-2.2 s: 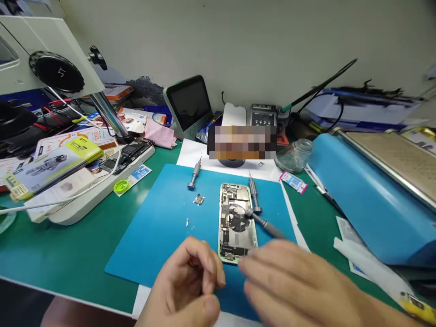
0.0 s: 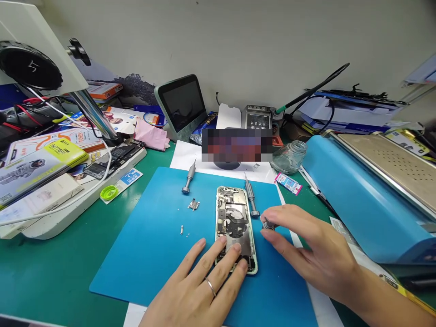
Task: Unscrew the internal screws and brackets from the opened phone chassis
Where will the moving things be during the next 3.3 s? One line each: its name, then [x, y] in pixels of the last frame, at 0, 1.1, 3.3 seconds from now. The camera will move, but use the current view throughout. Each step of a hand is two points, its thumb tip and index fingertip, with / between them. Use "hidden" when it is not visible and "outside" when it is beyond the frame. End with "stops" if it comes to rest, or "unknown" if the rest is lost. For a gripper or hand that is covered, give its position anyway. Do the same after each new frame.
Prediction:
gray precision screwdriver with ringed grip: [268, 223] [276, 227] hidden
left hand: [238, 298]/[245, 262] outside/[250, 270] unknown
right hand: [268, 228]/[264, 218] [269, 235]/[269, 218] [303, 284]/[267, 278]

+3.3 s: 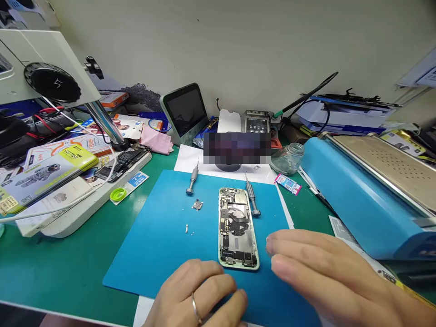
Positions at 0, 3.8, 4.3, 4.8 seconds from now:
right hand: [299, 271]/[266, 266] [273, 249]/[276, 231] [268, 249]/[279, 235] [269, 254]/[275, 239]

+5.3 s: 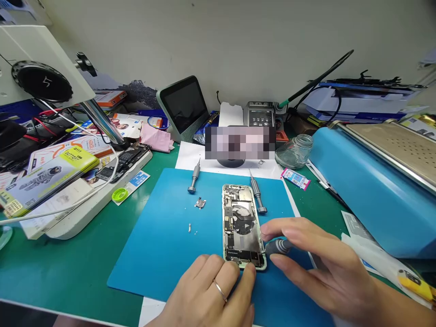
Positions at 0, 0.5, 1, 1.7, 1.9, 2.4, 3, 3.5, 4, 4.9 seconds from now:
left hand: [246, 287]/[254, 266] [253, 293]/[253, 261] [253, 299]/[252, 263] [255, 304]/[254, 265] [257, 303]/[255, 264] [257, 301]/[257, 265] [256, 303]/[256, 266] stops
right hand: [281, 251]/[285, 233] [280, 250]/[286, 227] [281, 247]/[284, 220] [283, 248]/[282, 227] [281, 248]/[281, 226] [286, 252]/[287, 229] [287, 249]/[277, 234] [284, 250]/[271, 240] [284, 248]/[270, 234] [287, 250]/[275, 236]

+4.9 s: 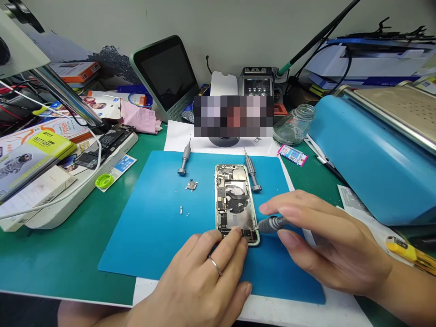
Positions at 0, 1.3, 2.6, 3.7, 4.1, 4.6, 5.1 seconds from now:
right hand: [283, 225]/[270, 212] [280, 227]/[268, 213] [281, 227]/[268, 217] [275, 229]/[266, 214] [276, 226]/[265, 207] [279, 226]/[264, 207] [273, 222]/[264, 207]

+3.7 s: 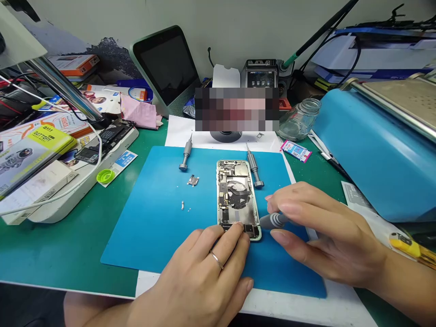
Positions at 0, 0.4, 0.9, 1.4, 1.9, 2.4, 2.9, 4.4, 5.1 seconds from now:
gray precision screwdriver with ringed grip: [278, 220] [278, 218] [278, 219] [279, 217] [283, 219] [287, 222] [283, 221] [284, 216] [282, 222]

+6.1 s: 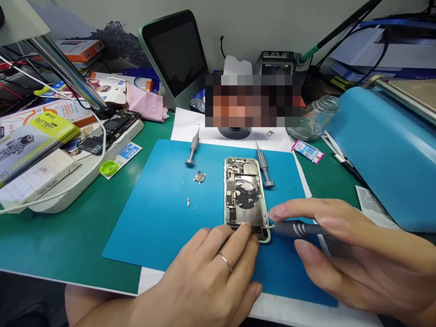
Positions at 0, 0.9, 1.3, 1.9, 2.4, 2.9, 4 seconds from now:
gray precision screwdriver with ringed grip: [304, 229] [306, 222] [305, 221] [309, 219] [304, 218] stops
right hand: [291, 231]/[294, 218] [295, 226]/[313, 204] [298, 225]/[309, 200] [291, 221]/[312, 194] [288, 223]/[307, 195] [287, 221]/[305, 195] [290, 221]/[312, 192]

